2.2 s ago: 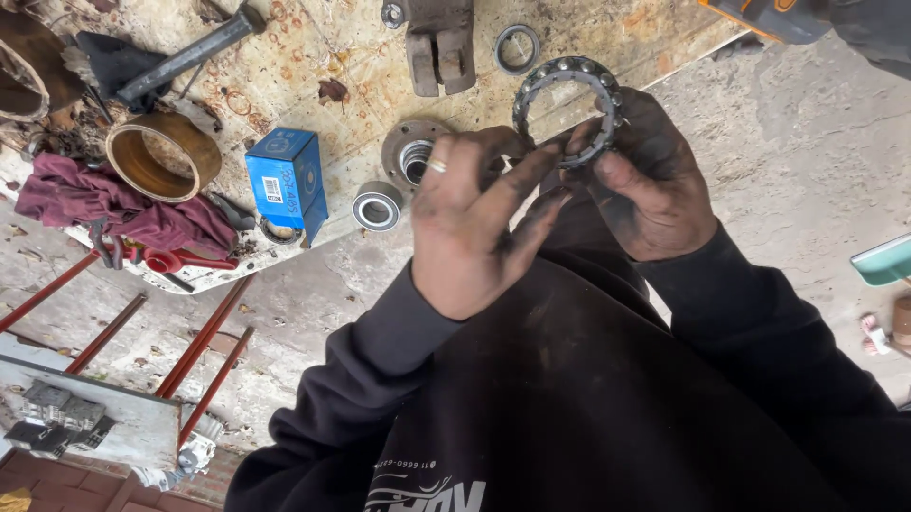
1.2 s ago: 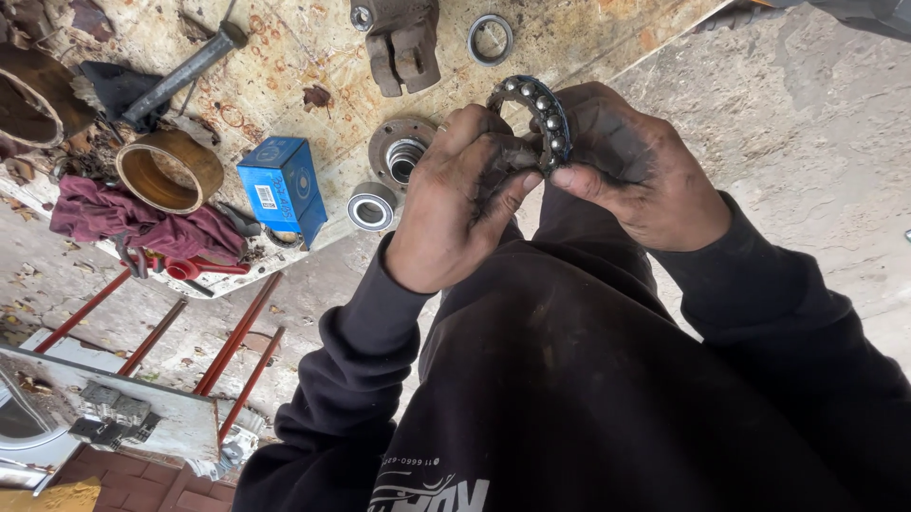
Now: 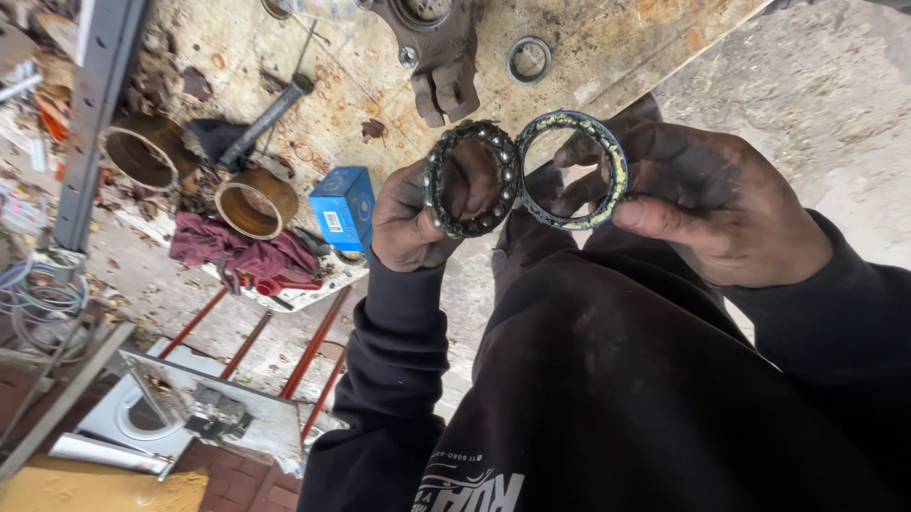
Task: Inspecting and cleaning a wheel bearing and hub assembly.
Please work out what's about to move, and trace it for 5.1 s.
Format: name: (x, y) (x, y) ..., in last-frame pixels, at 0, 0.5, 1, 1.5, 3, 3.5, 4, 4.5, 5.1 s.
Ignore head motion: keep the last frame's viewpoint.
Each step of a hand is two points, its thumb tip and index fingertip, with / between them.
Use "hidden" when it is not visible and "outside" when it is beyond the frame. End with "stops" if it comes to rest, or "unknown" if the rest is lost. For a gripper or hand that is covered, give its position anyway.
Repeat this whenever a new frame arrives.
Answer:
black ball bearing cage with steel balls: (471, 179) (481, 178) (492, 175) (515, 166) (619, 148) (645, 160) (696, 126) (723, 126) (661, 137)
thin greasy bearing seal ring: (571, 169) (576, 170) (576, 169) (589, 159) hidden hidden hidden hidden hidden
steel inner race ring: (528, 60) (528, 60) (528, 60) (528, 60) (528, 60) (528, 60) (528, 60) (555, 55) (591, 124)
left hand: (431, 228)/(453, 221) (442, 228)/(455, 223) (456, 222)/(479, 210) (496, 218)/(513, 185) (623, 215)/(618, 178) (644, 210)/(634, 183) (608, 131)/(596, 107) (564, 90)/(566, 26) (609, 181)/(577, 79)
right hand: (626, 209)/(601, 153) (642, 220)/(646, 136) (626, 222)/(603, 173) (624, 218)/(608, 137) (639, 201)/(633, 156) (683, 214)/(624, 119) (744, 166)/(686, 112) (770, 161)/(711, 98) (715, 186)/(642, 84)

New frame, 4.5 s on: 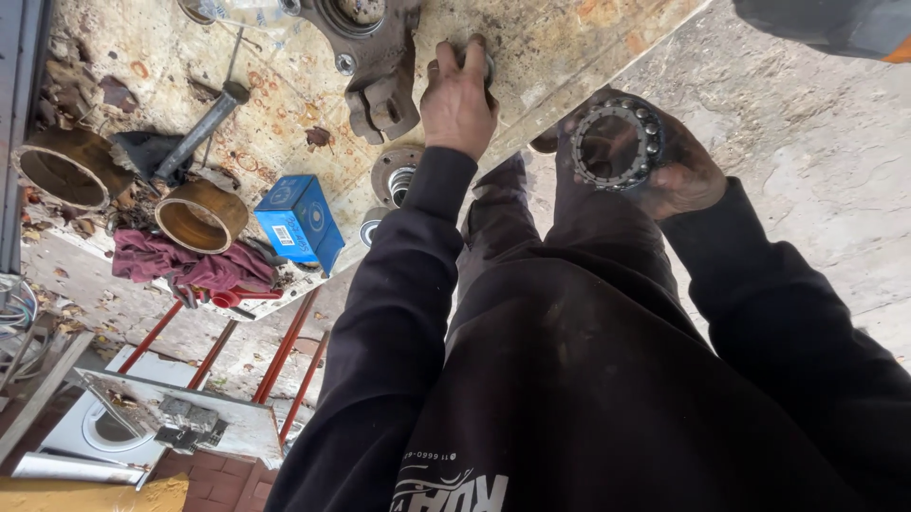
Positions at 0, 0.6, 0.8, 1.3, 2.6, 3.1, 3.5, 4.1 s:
black ball bearing cage with steel balls: (616, 144) (540, 186) (511, 249) outside outside outside (422, 344) (344, 245)
steel inner race ring: (477, 63) (480, 184) (444, 253) outside outside outside (431, 338) (351, 245)
left hand: (484, 100)/(476, 38) (498, 214)/(448, 124) (470, 273)/(410, 187) (416, 509)/(312, 470) outside (392, 491)/(414, 445) (416, 329)/(434, 293) (351, 252)/(361, 221)
right hand: (658, 177)/(606, 116) (592, 216)/(528, 113) (560, 266)/(512, 129) outside/(499, 410) outside (456, 508)/outside (482, 310)/(467, 269) (414, 158)/(414, 97)

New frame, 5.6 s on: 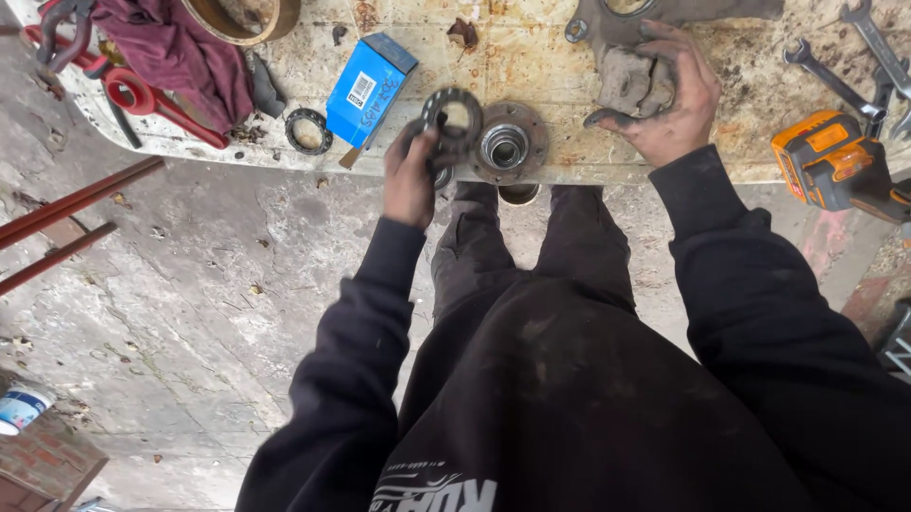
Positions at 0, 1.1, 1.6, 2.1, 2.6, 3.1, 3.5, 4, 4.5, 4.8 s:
black ball bearing cage with steel balls: (451, 118) (554, 324) stops
steel inner race ring: (453, 119) (554, 324) stops
shiny sealed wheel bearing: (426, 154) (426, 154) (426, 154) (426, 154) (426, 154) (426, 154) (426, 154) (426, 154) (497, 149) (494, 144)
maroon rag: (192, 64) (192, 64) (101, 161) outside (314, 431) (480, 460) (516, 408) (437, 213) (436, 137) (445, 141)
cast iron steering knuckle: (641, 40) (636, 2) stops
left hand: (430, 132)/(442, 119) (358, 123)/(347, 115) unknown
right hand: (585, 118)/(642, 60) (598, 186)/(628, 154) (535, 208)/(562, 164) (375, 302)/(351, 223) (387, 334)/(386, 324) (518, 352)/(507, 331) (569, 315)/(546, 296) (522, 213)/(540, 171) (496, 157)/(502, 120) (497, 163)/(497, 117)

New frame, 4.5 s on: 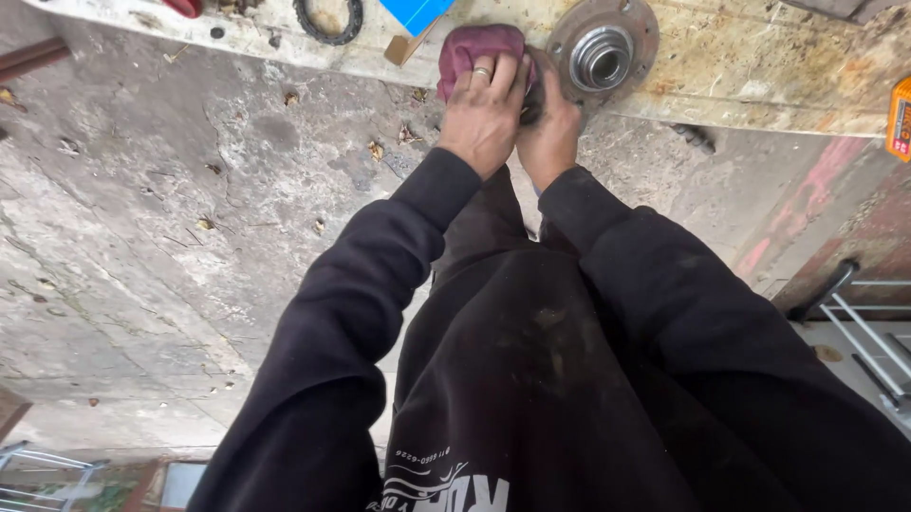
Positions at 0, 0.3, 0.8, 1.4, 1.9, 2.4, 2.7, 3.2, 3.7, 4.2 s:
shiny sealed wheel bearing: (527, 82) (526, 75) (494, 71) (503, 113) (696, 368) outside outside outside outside outside
maroon rag: (478, 54) (487, 65) (398, 115) (462, 162) (664, 416) outside outside outside outside outside
left hand: (510, 110)/(516, 53) (499, 137)/(519, 96) (424, 159)/(429, 120) (504, 184)/(484, 142) (644, 301)/(645, 283) (683, 475)/(703, 340) outside/(777, 412) outside/(776, 421) outside/(780, 451) outside/(791, 412)
right hand: (514, 93)/(534, 45) (515, 101)/(533, 39) (484, 109)/(520, 23) (509, 154)/(524, 60) (595, 323)/(712, 244) outside outside outside outside (687, 495)/outside

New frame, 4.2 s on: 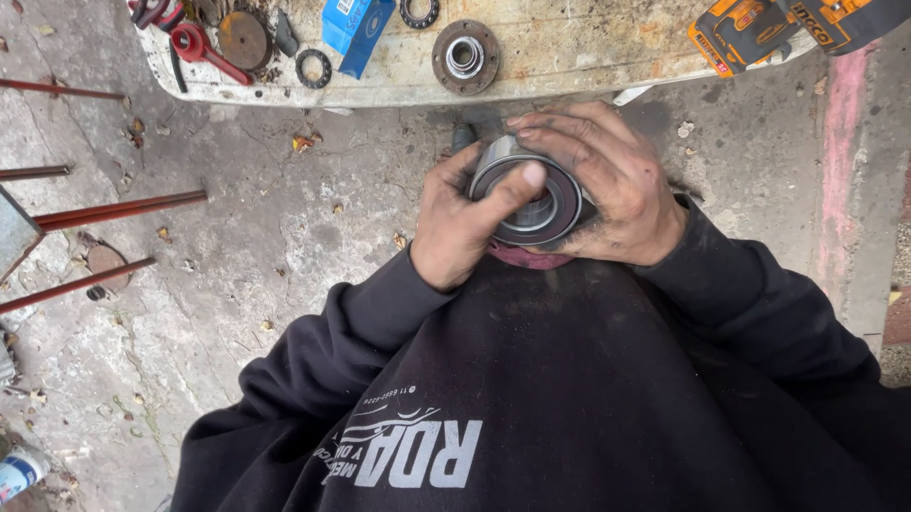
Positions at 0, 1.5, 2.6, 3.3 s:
shiny sealed wheel bearing: (525, 196) (574, 173) (446, 170) (432, 152)
maroon rag: (524, 255) (532, 254) (477, 217) (431, 193)
left hand: (533, 179)/(535, 157) (540, 228)/(538, 162) (433, 183)/(442, 173) (427, 163)/(416, 163)
right hand: (516, 239)/(529, 137) (534, 238)/(583, 109) (490, 224)/(510, 215) (513, 243)/(529, 223)

